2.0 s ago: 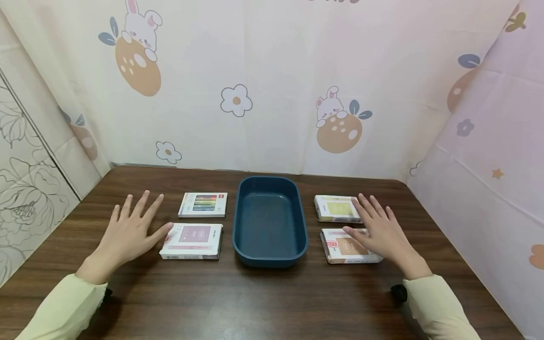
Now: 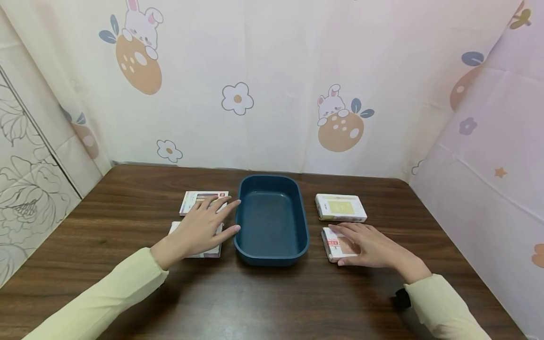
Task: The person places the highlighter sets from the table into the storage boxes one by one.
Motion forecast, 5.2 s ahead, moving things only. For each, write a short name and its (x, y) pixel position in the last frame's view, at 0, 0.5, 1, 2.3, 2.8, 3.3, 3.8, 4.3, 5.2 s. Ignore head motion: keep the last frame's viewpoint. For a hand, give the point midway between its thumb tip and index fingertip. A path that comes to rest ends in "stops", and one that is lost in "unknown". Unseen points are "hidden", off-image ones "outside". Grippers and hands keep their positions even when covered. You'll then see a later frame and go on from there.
orange highlighter box: (350, 244) (350, 244) (350, 243) (344, 220) (333, 203) (309, 198) (290, 192) (276, 192) (272, 199)
right hand: (343, 245) (344, 246) (344, 246) (337, 222) (324, 205) (300, 199) (281, 194) (266, 194) (262, 201)

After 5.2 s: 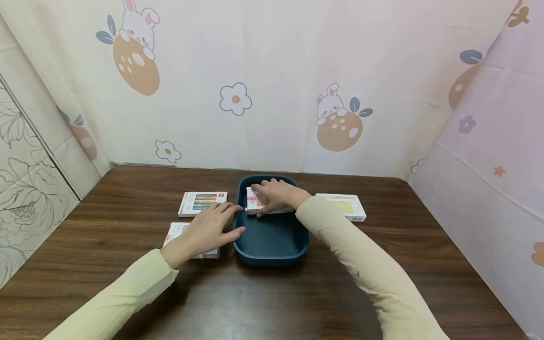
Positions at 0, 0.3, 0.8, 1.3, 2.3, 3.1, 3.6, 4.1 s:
right hand: (261, 201) (261, 200) (260, 203) (261, 203) (280, 194) (313, 189) (329, 196) (335, 204)

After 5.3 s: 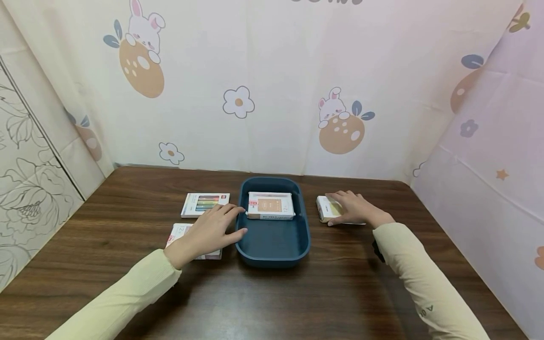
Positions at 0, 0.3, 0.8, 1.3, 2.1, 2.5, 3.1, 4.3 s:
yellow highlighter box: (341, 210) (341, 209) (340, 205) (337, 195) (316, 193) (300, 194) (280, 195) (272, 200)
right hand: (337, 209) (337, 209) (335, 204) (333, 195) (309, 193) (295, 195) (274, 197) (264, 200)

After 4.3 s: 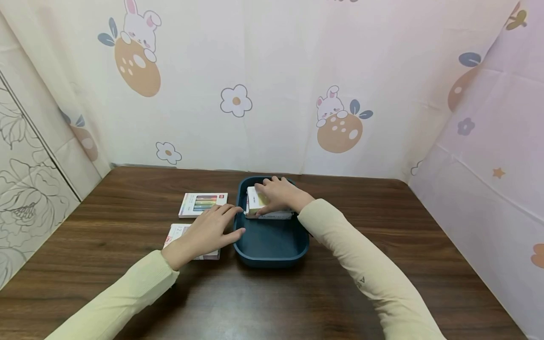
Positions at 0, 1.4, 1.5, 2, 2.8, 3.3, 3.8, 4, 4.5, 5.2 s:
left hand: (251, 221) (251, 221) (251, 222) (251, 221) (251, 221) (251, 221) (251, 219) (246, 217) (226, 228) (216, 242)
right hand: (263, 200) (267, 195) (269, 194) (279, 198) (303, 212) (305, 219) stops

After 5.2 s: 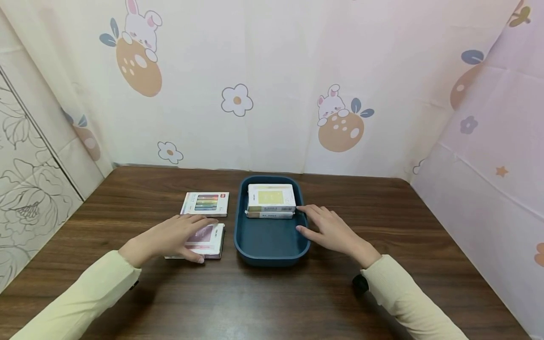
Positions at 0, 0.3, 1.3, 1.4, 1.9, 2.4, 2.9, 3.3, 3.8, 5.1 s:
purple highlighter box: (195, 241) (195, 240) (195, 228) (196, 224) (211, 213) (235, 215) (254, 215) (265, 215) (268, 221) (270, 230)
left hand: (217, 241) (216, 242) (217, 227) (219, 224) (233, 213) (258, 218) (277, 218) (287, 216) (290, 222) (292, 233)

